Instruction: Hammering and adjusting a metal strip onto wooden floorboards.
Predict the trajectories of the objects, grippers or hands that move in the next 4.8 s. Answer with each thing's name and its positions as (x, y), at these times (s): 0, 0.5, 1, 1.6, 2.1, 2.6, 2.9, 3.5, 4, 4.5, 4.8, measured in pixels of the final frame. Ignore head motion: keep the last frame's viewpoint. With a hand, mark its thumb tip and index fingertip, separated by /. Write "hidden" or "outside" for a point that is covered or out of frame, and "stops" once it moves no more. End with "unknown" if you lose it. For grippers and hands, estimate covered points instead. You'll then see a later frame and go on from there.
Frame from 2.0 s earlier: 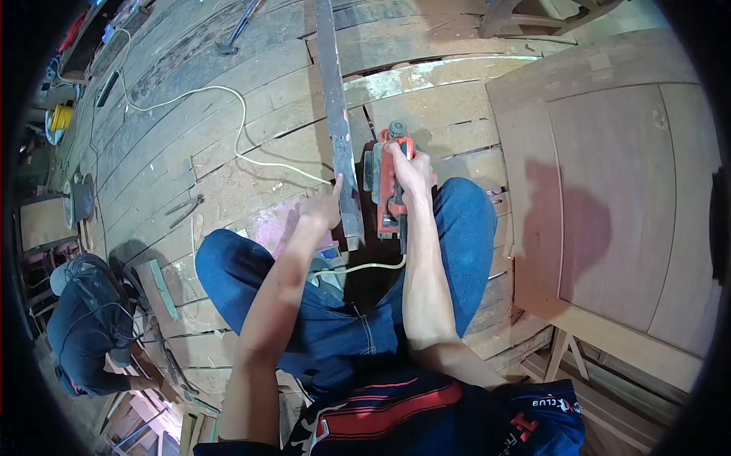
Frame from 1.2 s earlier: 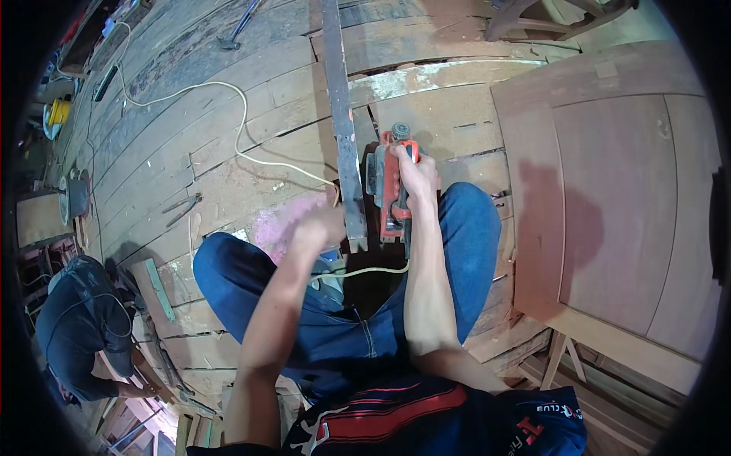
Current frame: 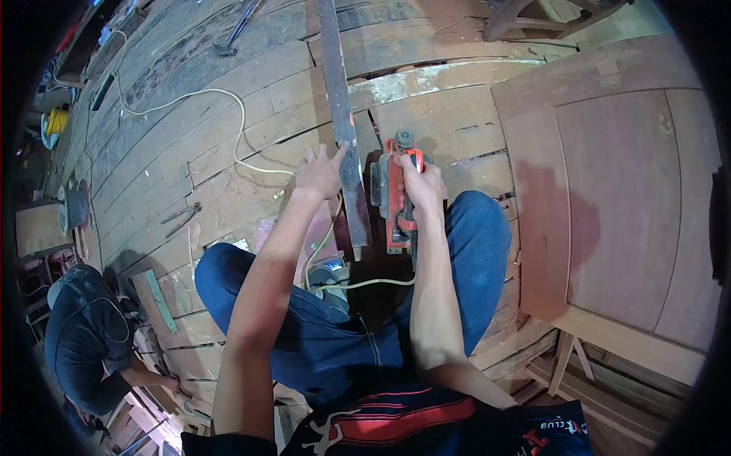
red electric planer: (395, 195) (395, 195) (395, 194) (397, 195) (397, 196) (397, 197) (396, 196) (397, 195) (405, 173) (411, 179) (407, 166)
left hand: (329, 182)/(345, 149) (330, 177)/(343, 145) (343, 194)/(331, 193) (346, 186)/(334, 187) (341, 185)/(334, 188) (344, 184)/(336, 190) (338, 185)/(333, 181) (340, 190)/(345, 183) (315, 146)/(312, 136) (188, 214)/(183, 209) (194, 229)/(183, 215)
right hand: (398, 158)/(401, 171) (401, 160)/(404, 172) (398, 158)/(401, 170) (399, 157)/(401, 171) (398, 159)/(401, 171) (399, 158)/(402, 174) (400, 160)/(402, 174) (400, 159)/(405, 172) (410, 155)/(421, 158) (433, 157)/(436, 159) (441, 150)/(454, 157)

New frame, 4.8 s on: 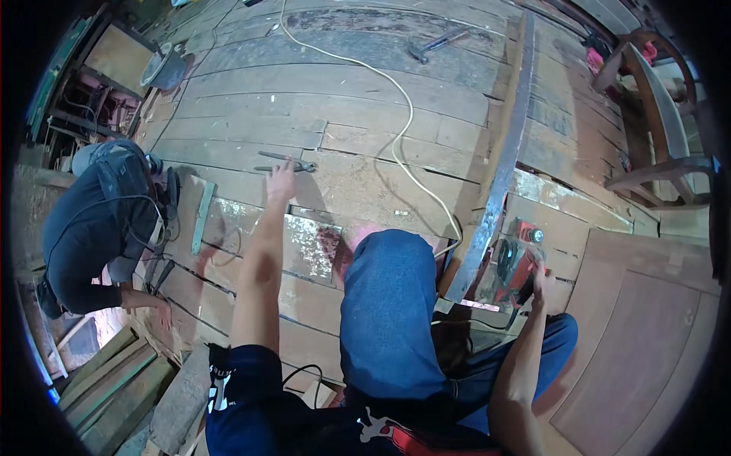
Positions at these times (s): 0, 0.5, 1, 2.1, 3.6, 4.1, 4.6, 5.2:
dark metal pincers: (290, 164) (300, 168) (432, 105) (490, 278) (497, 263) (544, 275) (562, 270) (550, 275)
left hand: (289, 182)/(288, 163) (300, 173)/(300, 163) (420, 81)/(421, 93) (476, 281)/(483, 286) (496, 267)/(505, 269) (471, 275)/(474, 245) (457, 277)/(463, 245) (467, 288)/(464, 263)
right hand: (537, 260)/(539, 271) (581, 269)/(585, 266) (527, 262)/(536, 253) (509, 282)/(511, 281) (513, 260)/(518, 260) (550, 281)/(542, 292) (559, 277)/(550, 283) (554, 281)/(542, 288)

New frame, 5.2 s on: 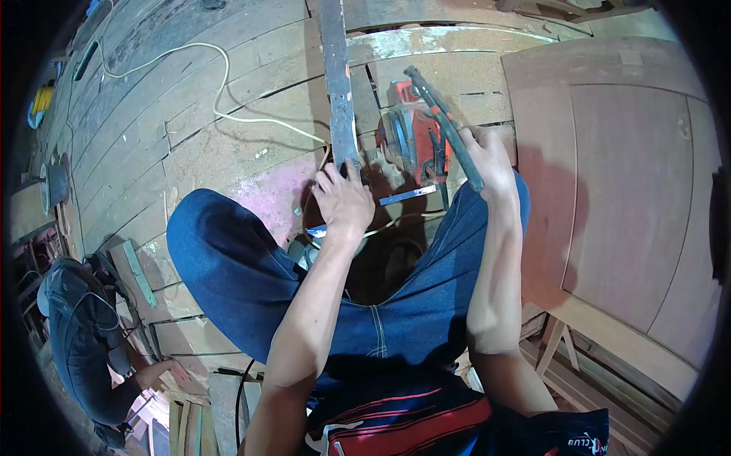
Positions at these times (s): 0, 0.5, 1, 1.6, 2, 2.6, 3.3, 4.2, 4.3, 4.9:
dark metal pincers: (443, 123) (365, 162) (353, 168) (343, 155) (350, 123) (366, 126) (345, 128) (328, 130) (330, 130) (344, 126)
left hand: (365, 187)/(346, 163) (376, 172)/(399, 185) (346, 169)/(355, 189) (337, 149)/(346, 166) (347, 132)/(355, 143) (329, 79)/(343, 64) (346, 67)/(343, 100) (338, 86)/(318, 112) (345, 91)/(325, 117) (356, 96)/(358, 111)
right hand: (462, 128)/(453, 144) (393, 171)/(404, 171) (386, 174)/(392, 166) (359, 156)/(370, 154) (335, 139)/(353, 120) (377, 114)/(364, 111) (384, 133)/(380, 136) (343, 140)/(346, 145) (345, 142)/(349, 142) (343, 144)/(339, 109)

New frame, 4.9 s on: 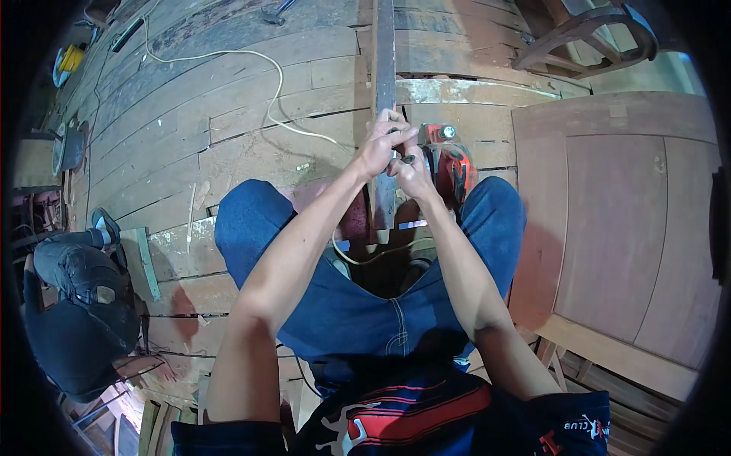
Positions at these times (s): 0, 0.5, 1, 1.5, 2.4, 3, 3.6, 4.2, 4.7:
dark metal pincers: (397, 153) (414, 141) (400, 155) (394, 151) (400, 160) (408, 153) (399, 148) stops
left hand: (415, 130)/(410, 143) (427, 129)/(417, 125) (407, 111)/(403, 116) (398, 119)/(397, 122) (411, 150)/(408, 145) (416, 153)/(407, 149) (411, 129)/(416, 124) (407, 121)/(408, 124) (403, 125)/(405, 127)
right hand: (394, 167)/(391, 139) (409, 147)/(402, 126) (418, 147)/(405, 123) (405, 157)/(392, 129) (400, 174)/(388, 153) (400, 155)/(389, 151) (404, 152)/(392, 139) (412, 151)/(399, 126) (413, 149)/(402, 125)

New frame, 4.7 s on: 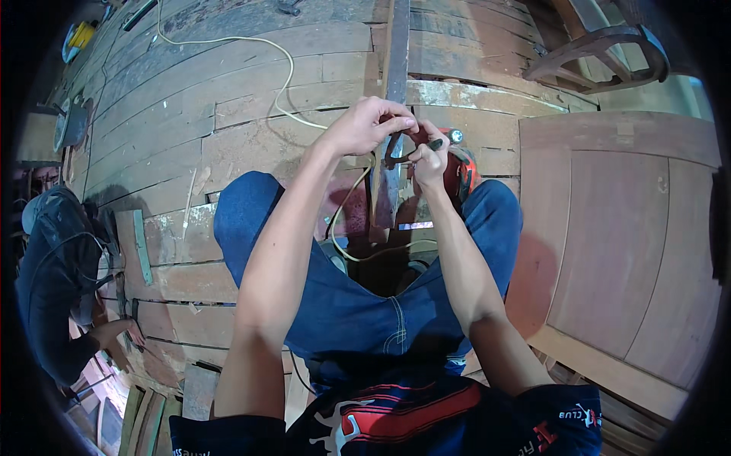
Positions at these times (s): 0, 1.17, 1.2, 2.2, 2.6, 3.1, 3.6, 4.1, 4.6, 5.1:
dark metal pincers: (402, 149) (425, 159) (426, 160) (411, 168) (404, 163) (405, 157) (393, 156) (397, 150) (475, 124) (485, 138)
left hand: (411, 124)/(412, 126) (356, 148)/(347, 155) (357, 149)/(349, 156) (388, 169)/(384, 160) (392, 167)/(389, 157) (398, 143)/(380, 132) (397, 144)/(383, 133) (386, 112)/(372, 128) (366, 168)/(352, 165) (380, 168)/(368, 175)
right hand: (418, 149)/(408, 124) (434, 161)/(428, 147) (434, 163)/(427, 149) (401, 166)/(394, 151) (400, 169)/(393, 143) (398, 167)/(386, 141) (379, 159)/(370, 148) (403, 151)/(399, 141) (485, 123)/(483, 112) (491, 134)/(487, 125)

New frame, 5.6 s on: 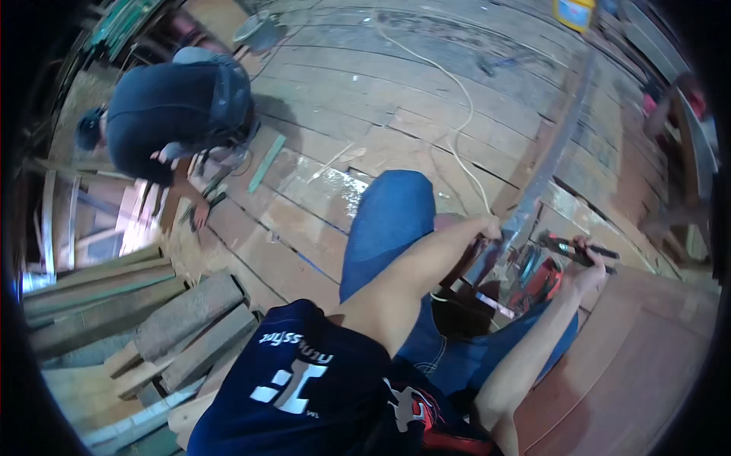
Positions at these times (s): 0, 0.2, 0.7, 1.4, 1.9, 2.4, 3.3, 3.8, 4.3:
dark metal pincers: (573, 250) (572, 255) (554, 241) (560, 246) (533, 230) (488, 173) (394, 104) stops
claw hammer with blue handle: (503, 62) (503, 62) (503, 62) (503, 62) (503, 62) (503, 62) (503, 62) (505, 57) (506, 76)
left hand: (506, 242)/(497, 243) (498, 239)/(490, 242) (496, 238)/(489, 238) (487, 246)/(482, 246) (487, 233)/(490, 218) (485, 190)/(479, 182) (441, 93)/(431, 81) (489, 81)/(484, 67) (473, 103)/(470, 92)
right hand: (597, 255)/(596, 249) (587, 249)/(585, 243) (572, 237)/(569, 232) (570, 244)/(569, 241) (536, 222)/(532, 221) (530, 183)/(538, 183) (511, 192)/(541, 179) stops

